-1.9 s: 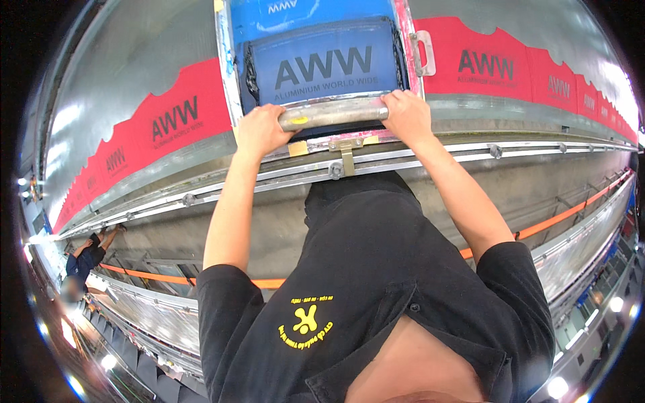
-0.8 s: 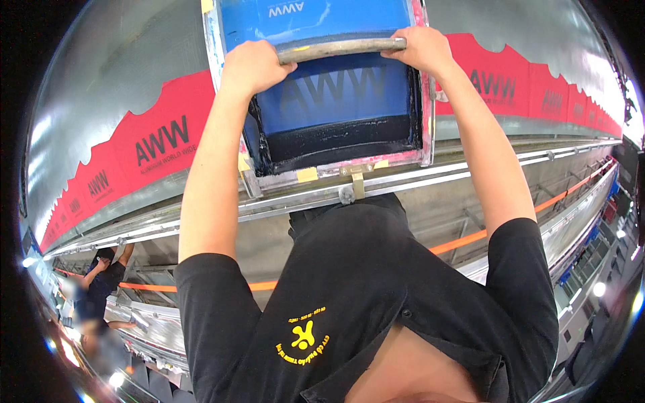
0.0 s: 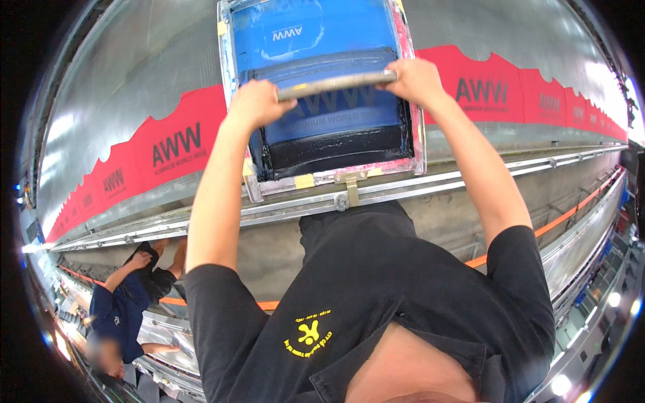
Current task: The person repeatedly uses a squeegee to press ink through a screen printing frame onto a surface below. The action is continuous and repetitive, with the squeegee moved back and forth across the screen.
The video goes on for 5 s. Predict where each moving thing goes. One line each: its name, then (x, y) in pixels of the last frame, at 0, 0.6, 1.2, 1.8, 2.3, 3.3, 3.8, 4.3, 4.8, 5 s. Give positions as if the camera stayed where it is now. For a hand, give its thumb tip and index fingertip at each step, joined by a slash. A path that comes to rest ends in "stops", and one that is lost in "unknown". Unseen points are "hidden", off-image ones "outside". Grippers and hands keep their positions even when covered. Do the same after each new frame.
metal-handled squeegee: (336, 85) (342, 116) (349, 147) (326, 75) (321, 90) (339, 172) (333, 91) (331, 59) (344, 148) (348, 171)
left hand: (293, 106)/(270, 105) (293, 134)/(286, 125) (331, 154)/(297, 147) (308, 87)/(277, 83) (296, 108)/(302, 90) (315, 187)/(320, 162) (304, 106)/(308, 89) (292, 75)/(277, 68) (306, 163)/(290, 146) (303, 189)/(293, 165)
right hand: (377, 87)/(390, 78) (385, 111)/(391, 106) (376, 145)/(395, 129) (430, 65)/(434, 68) (415, 66)/(415, 66) (422, 68)/(422, 67) (415, 67)/(420, 64) (371, 58)/(384, 43) (389, 144)/(394, 135) (398, 172)/(396, 160)

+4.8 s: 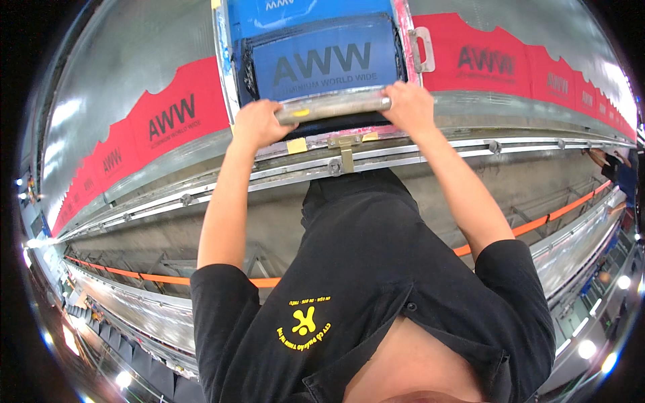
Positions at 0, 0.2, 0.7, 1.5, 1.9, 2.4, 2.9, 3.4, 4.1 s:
metal-handled squeegee: (333, 106) (338, 130) (323, 82) (328, 97) (315, 24) (328, 76) (335, 98) (319, 84) (310, 47)
left hand: (293, 123)/(278, 107) (292, 150)/(281, 125) (279, 103)/(264, 92) (278, 113)/(272, 100) (274, 45)/(254, 46) (287, 95)/(273, 86) (313, 115)/(281, 110) (300, 93)/(270, 91) (283, 65)/(289, 48)
right hand: (381, 103)/(386, 93) (391, 132)/(388, 118) (380, 81)/(382, 69) (380, 91)/(378, 82) (355, 27)/(374, 17) (375, 71)/(381, 65) (365, 103)/(384, 85) (380, 46)/(386, 49) (406, 25)/(405, 29)

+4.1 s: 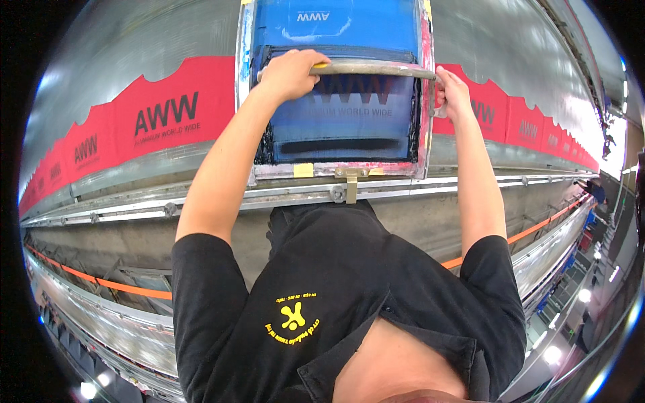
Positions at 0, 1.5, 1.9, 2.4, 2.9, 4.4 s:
metal-handled squeegee: (348, 69) (353, 90) (356, 41) (359, 59) (358, 159) (357, 98)
left hand: (314, 80)/(325, 63) (315, 103)/(328, 85) (321, 46)/(318, 34) (317, 67)/(298, 57) (302, 176)/(302, 148) (308, 107)/(287, 101)
right hand: (438, 68)/(435, 71) (441, 69)/(442, 69) (442, 56)/(445, 58) (399, 72)/(414, 66) (410, 173)/(410, 157) (403, 107)/(416, 99)

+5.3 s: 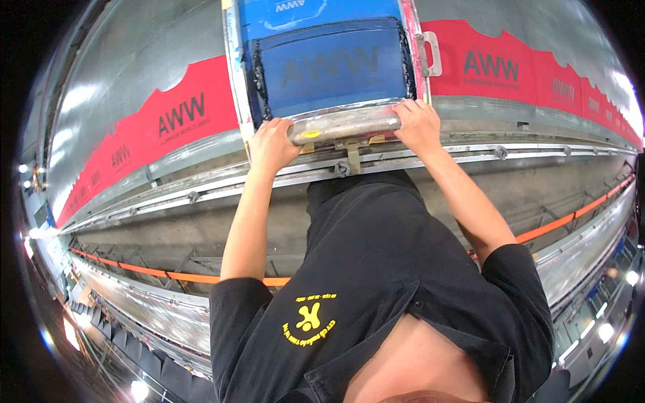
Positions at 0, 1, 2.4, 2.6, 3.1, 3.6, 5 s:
metal-handled squeegee: (343, 126) (315, 38) (334, 129) (337, 128) (333, 35) (330, 26) (325, 21)
left hand: (302, 140)/(289, 122) (299, 50)/(274, 45) (323, 143)/(323, 120) (318, 142)/(320, 120) (306, 48)/(309, 36) (292, 40)/(276, 37) (288, 35)/(267, 35)
right hand: (394, 119)/(396, 109) (432, 25)/(436, 33) (425, 34)/(424, 36) (423, 33)/(423, 34) (415, 31)/(421, 32) (367, 28)/(380, 18) (364, 22)/(378, 14)

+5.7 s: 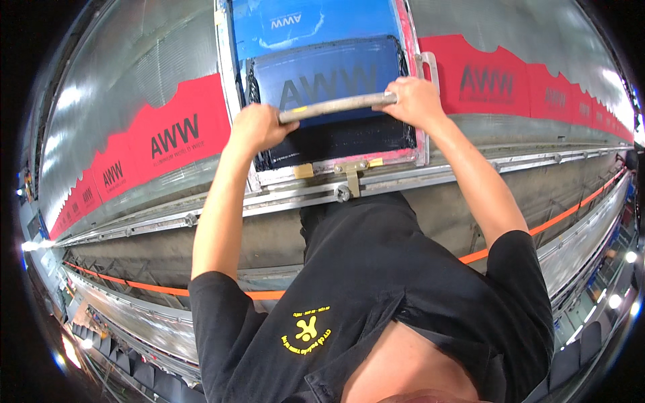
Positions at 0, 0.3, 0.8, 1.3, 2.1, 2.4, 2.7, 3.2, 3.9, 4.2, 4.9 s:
metal-handled squeegee: (337, 106) (331, 45) (346, 148) (344, 137) (310, 62) (330, 114) (341, 187) (337, 160) (331, 64) (330, 49) (342, 143)
blue screen printing frame: (324, 71) (324, 71) (324, 71) (324, 71) (328, 72) (327, 72) (326, 92) (322, 72) stops
left hand: (297, 125)/(272, 123) (293, 61)/(272, 57) (303, 163)/(293, 149) (320, 154)/(285, 144) (282, 73)/(279, 64) (297, 133)/(305, 113) (311, 202)/(319, 182) (309, 177)/(313, 153) (293, 78)/(300, 60) (294, 66)/(288, 54) (304, 159)/(290, 144)
right hand: (379, 107)/(395, 95) (365, 48)/(384, 38) (391, 146)/(397, 137) (377, 146)/(393, 122) (412, 55)/(414, 60) (421, 54)/(419, 61) (429, 63)/(425, 67) (426, 55)/(423, 58) (418, 51)/(421, 52) (409, 36)/(427, 27) (394, 142)/(393, 132)

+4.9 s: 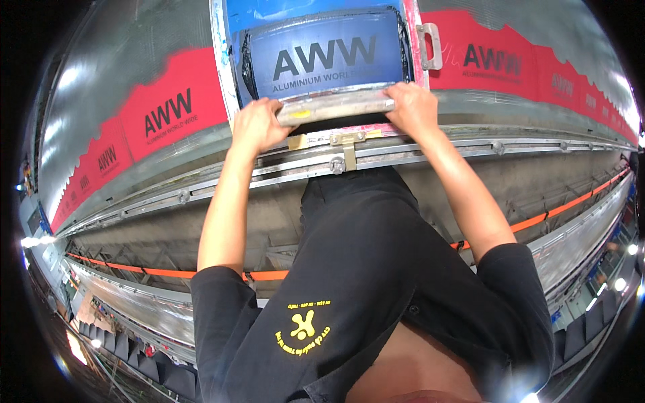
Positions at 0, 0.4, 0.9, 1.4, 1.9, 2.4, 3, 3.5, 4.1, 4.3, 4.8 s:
metal-handled squeegee: (335, 107) (342, 143) (316, 8) (328, 73) (320, 15) (328, 52) (339, 101) (313, 49) (316, 54) (332, 123) (338, 139)
blue screen printing frame: (322, 42) (322, 42) (322, 42) (322, 42) (322, 42) (322, 42) (322, 42) (322, 42) (316, 39) (318, 40) (318, 55)
left hand: (294, 124)/(280, 109) (292, 172)/(286, 140) (271, 28)/(253, 29) (271, 92)/(270, 79) (271, 37)/(256, 36) (281, 69)/(272, 60) (315, 118)/(281, 111) (286, 64)/(259, 57) (293, 71)/(298, 51) (305, 143)/(316, 120) (311, 155)/(316, 128)
right hand: (390, 106)/(389, 95) (399, 152)/(393, 133) (360, 8)/(376, 1) (386, 73)/(385, 60) (364, 18)/(385, 7) (377, 51)/(387, 40) (376, 111)/(392, 87) (422, 13)/(427, 27) (418, 22)/(415, 28) (421, 23)/(420, 30) (429, 29)/(429, 30)

